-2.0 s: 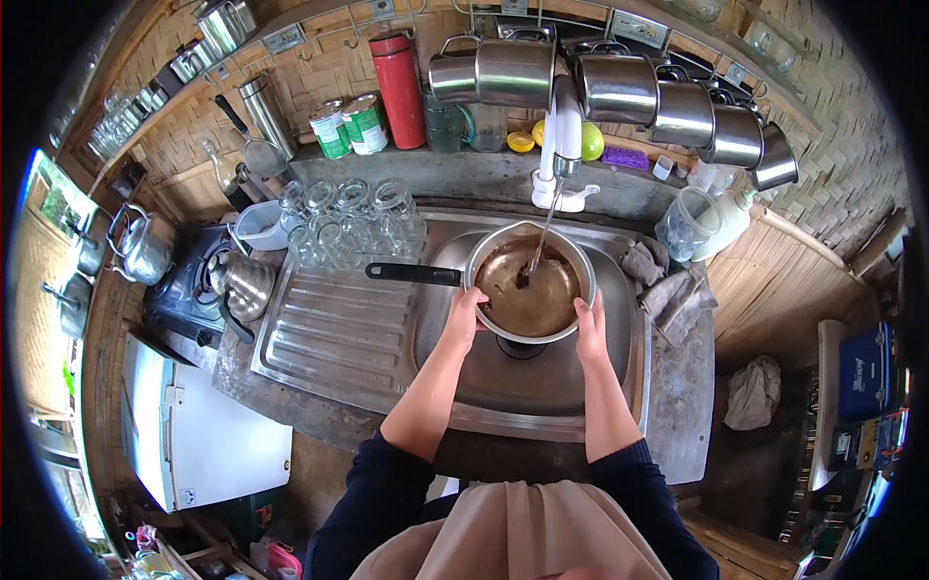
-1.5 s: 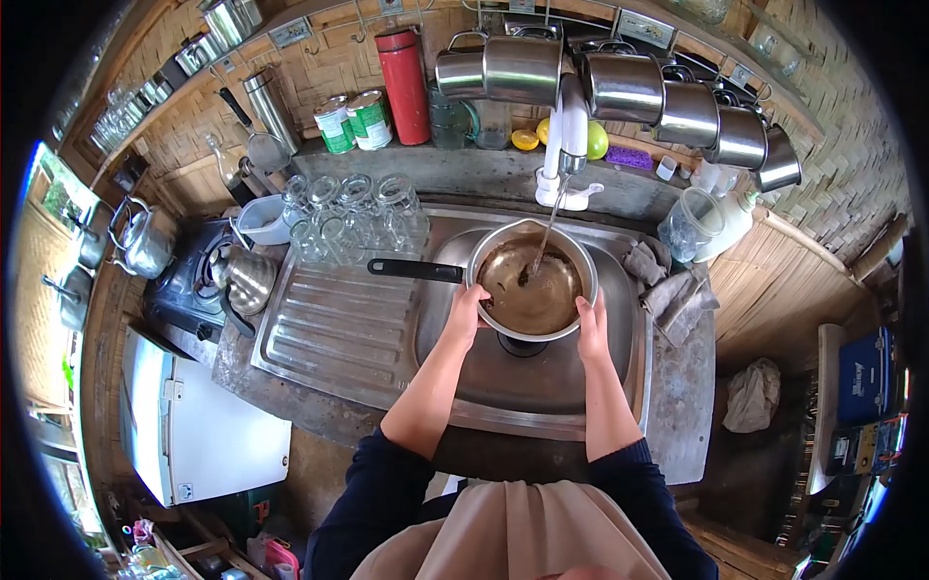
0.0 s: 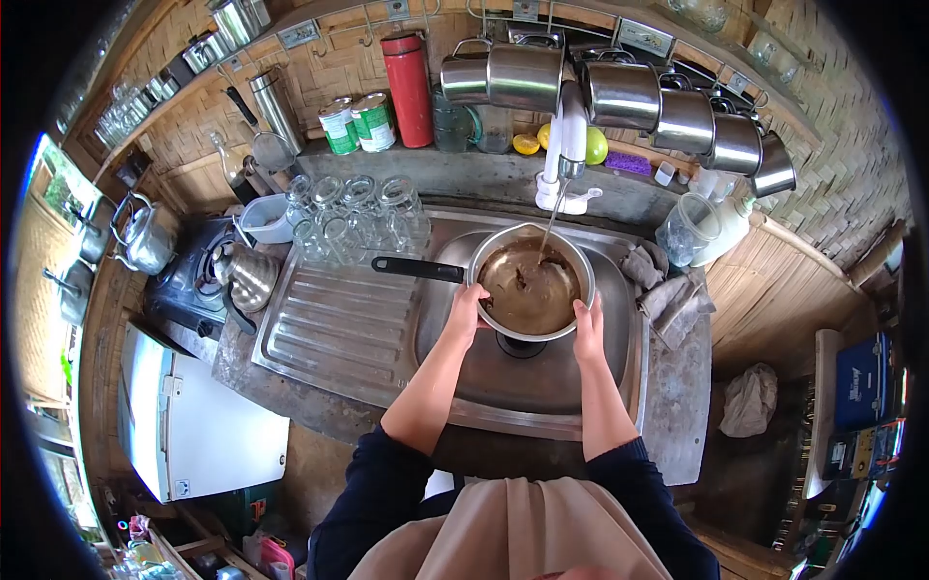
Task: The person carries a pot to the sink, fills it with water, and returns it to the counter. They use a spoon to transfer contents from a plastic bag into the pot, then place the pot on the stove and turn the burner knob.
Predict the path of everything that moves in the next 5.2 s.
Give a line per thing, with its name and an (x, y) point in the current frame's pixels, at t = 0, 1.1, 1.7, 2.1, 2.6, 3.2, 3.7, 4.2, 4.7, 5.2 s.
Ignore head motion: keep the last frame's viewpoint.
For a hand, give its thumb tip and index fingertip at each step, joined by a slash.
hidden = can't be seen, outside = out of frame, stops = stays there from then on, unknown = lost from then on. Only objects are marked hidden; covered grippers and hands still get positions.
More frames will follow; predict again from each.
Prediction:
right hand: (579, 300)/(579, 283) (580, 299)/(581, 281) (579, 300)/(579, 282) (578, 301)/(581, 282) (579, 301)/(580, 282) (593, 264)/(601, 249) (583, 210)/(588, 195) (583, 195)/(589, 187) (579, 195)/(587, 193) (573, 260)/(576, 252)

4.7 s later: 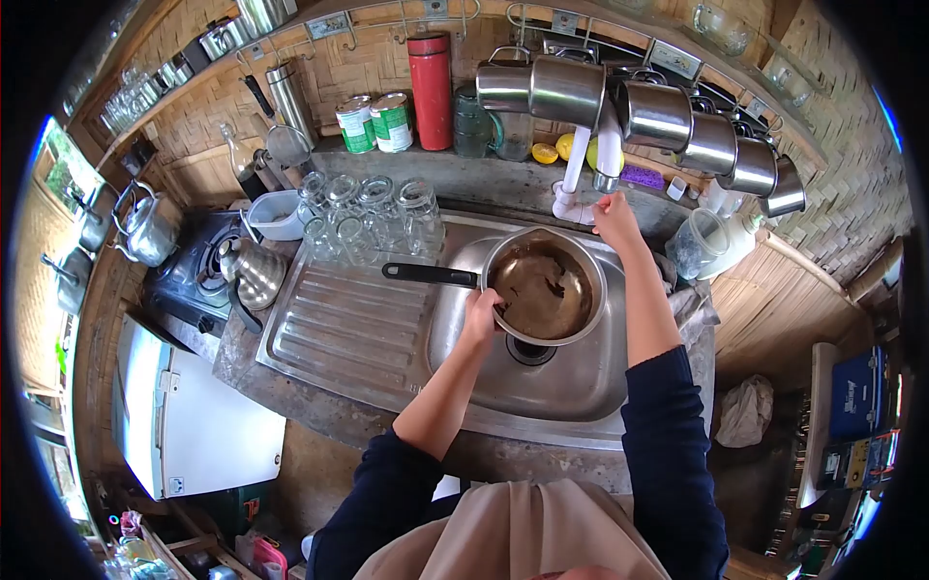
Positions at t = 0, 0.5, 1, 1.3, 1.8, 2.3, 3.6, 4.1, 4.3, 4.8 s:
steel saucepan with black handle: (543, 286) (541, 287) (555, 305) (573, 325) (623, 401) (640, 507) outside hidden hidden outside
left hand: (496, 295)/(499, 293) (497, 295)/(497, 292) (504, 302)/(505, 299) (519, 317)/(523, 312) (564, 371)/(574, 359) (610, 447)/(615, 440) outside unknown
right hand: (595, 207)/(603, 205) (590, 271)/(591, 262) (599, 320)/(600, 305) (616, 350)/(622, 330) (652, 446)/(670, 420) (634, 563)/(661, 547) outside unknown

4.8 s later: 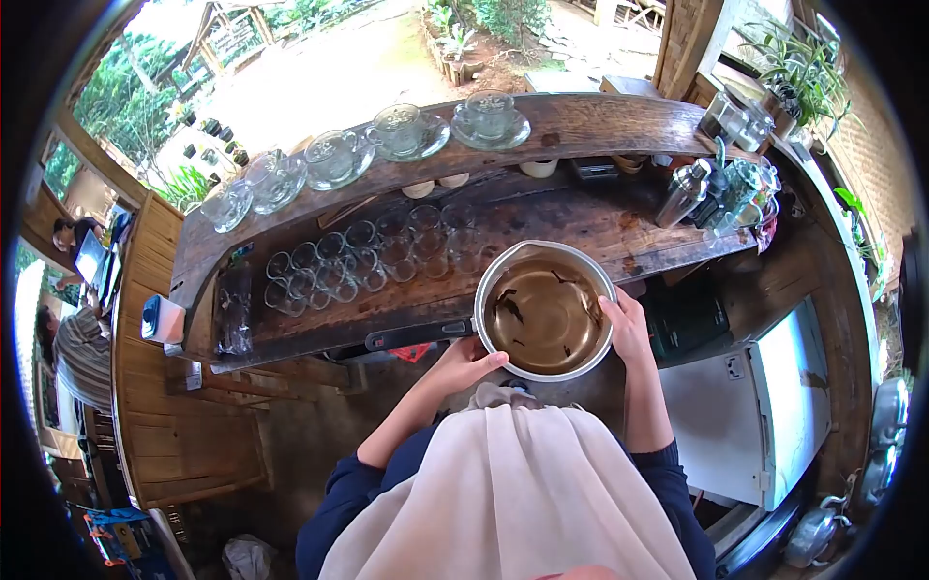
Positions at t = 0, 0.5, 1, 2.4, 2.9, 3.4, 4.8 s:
steel saucepan with black handle: (546, 310) (573, 267) (561, 249) (556, 241) stops
small clear plastic bag of dark contents: hidden hidden hidden (229, 349) (229, 349) (234, 353) (228, 369)
left hand: (505, 354)/(506, 337) (553, 306)/(548, 308) (544, 288)/(539, 293) (403, 334)/(412, 341) (220, 356)/(221, 353) (230, 355)/(225, 348) (208, 372)/(211, 369)
right hand: (602, 300)/(595, 289) (615, 252)/(612, 250) (600, 230)/(602, 237) (598, 197)/(596, 187) (338, 278)/(336, 267) (237, 360)/(233, 355) (223, 380)/(208, 364)

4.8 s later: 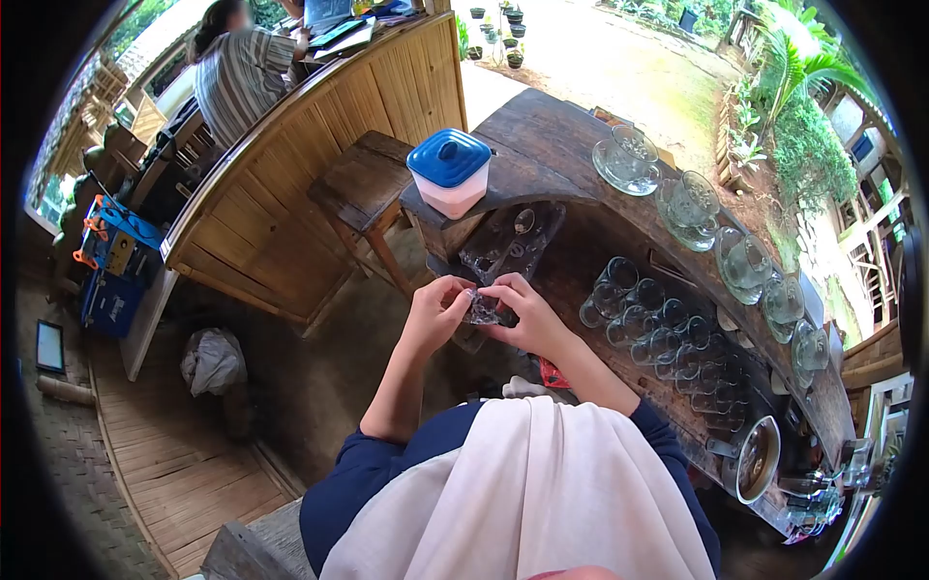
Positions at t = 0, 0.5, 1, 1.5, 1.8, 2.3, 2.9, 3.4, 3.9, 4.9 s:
small clear plastic bag of dark contents: (483, 307) (501, 300) (471, 307) (461, 299) (479, 298) (493, 299) (502, 302) (496, 301) (495, 302) (508, 312)
metal spoon: (515, 236) (515, 236) (521, 229) (526, 247) (528, 263) (523, 272) (524, 280) (530, 286) (531, 289) (555, 293)
left hand: (467, 296)/(469, 293) (510, 324)/(502, 284) (477, 321)/(477, 296) (471, 316)/(462, 298) (484, 314)/(473, 292) (495, 320)/(485, 294) (503, 322)/(495, 295) (502, 322)/(494, 299) (503, 324)/(498, 304) (519, 336)/(515, 308)
right hand: (488, 330)/(485, 295) (516, 308)/(512, 294) (510, 268)/(497, 258) (529, 253)/(529, 246) (549, 256)/(549, 246) (528, 274)/(527, 268) (531, 277)/(530, 272) (536, 279)/(536, 276) (542, 283)/(541, 282) (574, 283)/(573, 279)

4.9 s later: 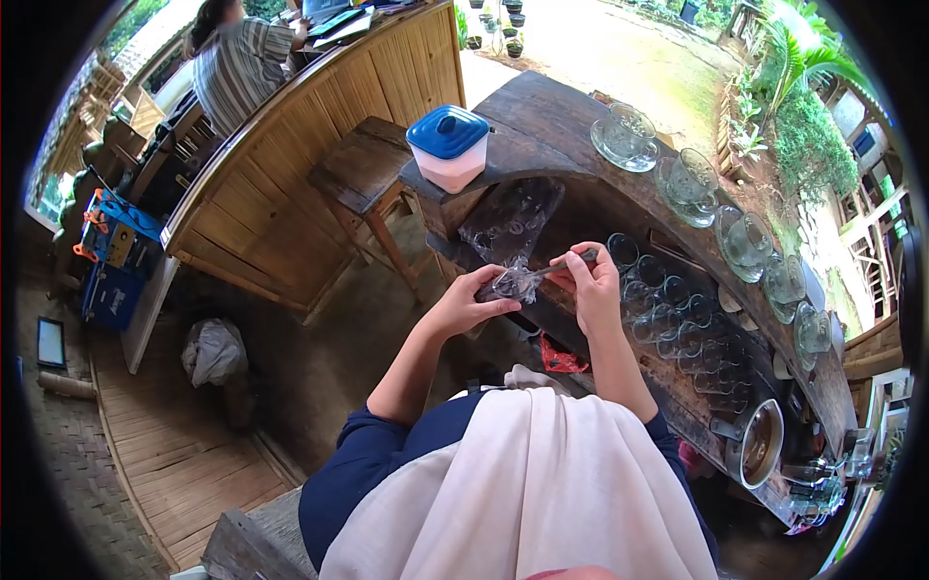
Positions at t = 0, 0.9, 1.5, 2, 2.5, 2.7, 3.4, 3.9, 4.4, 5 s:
small clear plastic bag of dark contents: (508, 286) (757, 388) (788, 440) (779, 439) (772, 437) (773, 439) (784, 427) (769, 429) (742, 419) (681, 385)
metal spoon: (555, 267) (788, 409) (801, 464) (795, 465) (791, 475) (791, 479) (795, 479) (808, 457) (782, 434) (729, 389)
left hand: (518, 308)/(514, 281) (754, 410)/(752, 389) (784, 454)/(779, 440) (775, 451)/(771, 436) (767, 443)/(767, 430) (768, 443)/(768, 429) (779, 442)/(779, 426) (759, 453)/(772, 426) (732, 441)/(747, 408) (673, 411)/(682, 382)
right hand: (573, 254)/(573, 250) (805, 417)/(806, 411) (809, 477)/(809, 473) (799, 479)/(801, 473) (788, 488)/(792, 484) (790, 493)/(794, 488) (794, 494)/(799, 489) (814, 471)/(818, 463) (786, 435)/(787, 431) (744, 382)/(740, 377)

